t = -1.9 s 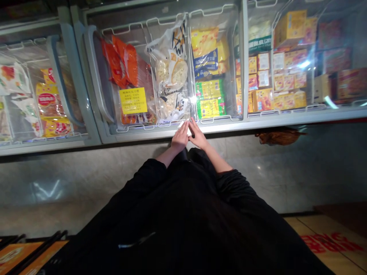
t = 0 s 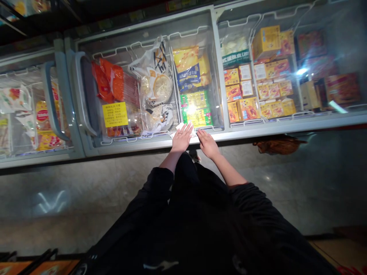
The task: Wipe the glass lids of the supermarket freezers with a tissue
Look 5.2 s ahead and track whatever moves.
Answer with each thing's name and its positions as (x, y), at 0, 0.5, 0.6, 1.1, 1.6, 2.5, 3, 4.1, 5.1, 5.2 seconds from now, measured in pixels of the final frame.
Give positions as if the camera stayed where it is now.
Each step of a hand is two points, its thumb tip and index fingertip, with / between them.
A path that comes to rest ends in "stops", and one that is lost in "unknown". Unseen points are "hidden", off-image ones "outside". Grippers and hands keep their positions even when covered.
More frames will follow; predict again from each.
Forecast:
white tissue: (183, 133) (184, 136) (178, 133) (179, 127) (177, 125) (174, 111) (176, 114) (172, 104) (171, 88) (168, 86)
left hand: (189, 137)/(192, 127) (190, 139)/(194, 129) (185, 138)/(187, 127) (184, 130)/(189, 120) (184, 129)/(187, 119) (182, 113)/(182, 104) (184, 115)/(184, 105) (179, 107)/(180, 97) (178, 92)/(177, 81) (174, 91)/(173, 80)
right hand: (202, 143)/(196, 132) (202, 143)/(196, 131) (202, 142)/(196, 130) (199, 133)/(195, 118) (196, 128)/(193, 115) (197, 118)/(193, 106) (198, 117)/(194, 104) (191, 110)/(191, 100) (187, 96)/(188, 87) (187, 96)/(188, 87)

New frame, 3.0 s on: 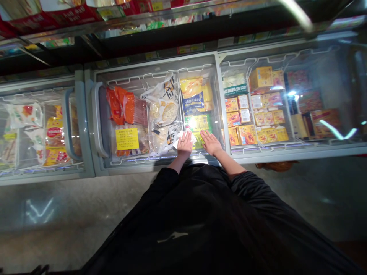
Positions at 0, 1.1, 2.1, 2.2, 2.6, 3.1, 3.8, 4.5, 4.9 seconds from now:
white tissue: (183, 140) (180, 131) (180, 117) (177, 115) (182, 118) (178, 114) (180, 112) (184, 101) (179, 93)
left hand: (191, 141)/(191, 132) (186, 134)/(187, 125) (185, 121)/(185, 111) (182, 120)/(181, 110) (186, 122)/(186, 113) (182, 118)/(181, 109) (184, 114)/(182, 106) (188, 106)/(187, 97) (183, 95)/(182, 86)
right hand: (203, 143)/(200, 131) (197, 137)/(197, 127) (194, 125)/(194, 116) (194, 125)/(194, 116) (195, 124)/(194, 116) (196, 115)/(195, 106) (193, 110)/(192, 102) (199, 110)/(194, 100) (199, 108)/(197, 97)

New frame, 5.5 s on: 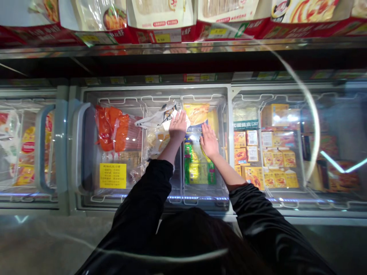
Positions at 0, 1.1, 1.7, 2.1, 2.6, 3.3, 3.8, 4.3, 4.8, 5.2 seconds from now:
white tissue: (180, 120) (186, 123) (184, 120) (186, 129) (179, 113) (184, 109) (174, 102) (180, 99) (184, 104) (195, 104)
left hand: (185, 123)/(186, 113) (192, 126)/(195, 116) (193, 122)/(194, 113) (190, 131)/(191, 122) (188, 120)/(189, 109) (188, 111)/(187, 101) (183, 101)/(181, 91) (189, 98)/(187, 88) (194, 107)/(195, 98) (199, 101)/(202, 92)
right hand: (201, 137)/(201, 125) (201, 137)/(201, 126) (202, 137)/(201, 126) (199, 131)/(198, 122) (200, 130)/(196, 121) (201, 124)/(198, 115) (200, 124)/(197, 115) (206, 127)/(204, 116) (208, 124)/(207, 112) (204, 116)/(204, 106)

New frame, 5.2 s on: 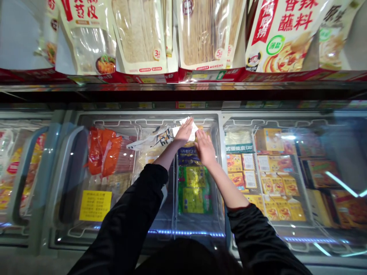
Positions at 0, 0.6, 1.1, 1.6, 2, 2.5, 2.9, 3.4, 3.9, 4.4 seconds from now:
white tissue: (186, 129) (189, 130) (193, 125) (192, 122) (186, 134) (189, 148) (199, 140) (193, 161) (192, 160) (186, 157)
left hand: (190, 127)/(193, 118) (172, 133)/(174, 125) (171, 133)/(175, 124) (171, 133)/(174, 125) (172, 134)/(175, 125) (175, 145)/(177, 137) (176, 158)/(178, 147) (174, 158)/(178, 147) (174, 158)/(177, 147) (175, 173)/(178, 161)
right hand: (195, 143)/(195, 132) (186, 136)/(187, 126) (191, 129)/(191, 120) (192, 126)/(190, 118) (185, 140)/(182, 131) (189, 152)/(185, 143) (199, 146)/(198, 137) (192, 167)/(186, 158) (192, 167)/(185, 157) (190, 165)/(180, 156)

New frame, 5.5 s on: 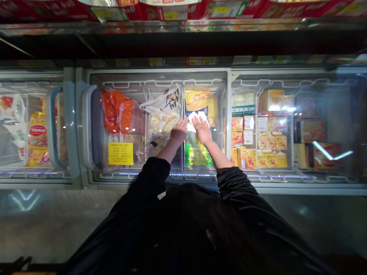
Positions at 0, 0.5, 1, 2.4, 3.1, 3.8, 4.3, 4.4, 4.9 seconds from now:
white tissue: (197, 121) (203, 124) (204, 134) (204, 134) (192, 128) (190, 138) (193, 138) (193, 142) (194, 138)
left hand: (185, 128)/(188, 119) (185, 129)/(188, 119) (184, 129)/(188, 119) (185, 143)/(189, 133) (179, 147)/(184, 135) (179, 152)/(183, 141) (181, 158)/(186, 146) (182, 159)/(186, 148) (182, 163)/(184, 150)
right hand: (200, 131)/(193, 120) (205, 134)/(200, 120) (207, 141)/(200, 129) (205, 143)/(198, 130) (196, 139)/(188, 127) (194, 147)/(184, 136) (189, 147)/(189, 135) (190, 152)/(187, 141) (193, 147)/(193, 134)

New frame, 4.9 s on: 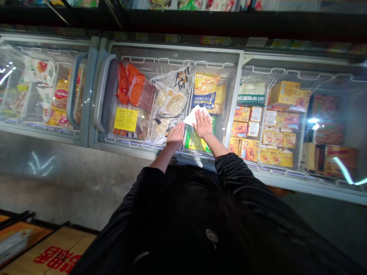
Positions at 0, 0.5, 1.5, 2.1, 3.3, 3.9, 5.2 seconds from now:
white tissue: (196, 116) (196, 129) (187, 146) (191, 150) (196, 153) (197, 151) (204, 153)
left hand: (180, 135)/(184, 124) (178, 137)/(182, 126) (174, 153)/(178, 143) (180, 155)/(184, 145) (187, 148)/(190, 139) stops
right hand: (193, 124)/(195, 113) (195, 135)/(192, 125) (184, 152)/(183, 141) (189, 156)/(188, 145) (195, 158)/(193, 148) (197, 157)/(195, 147) (202, 160)/(203, 150)

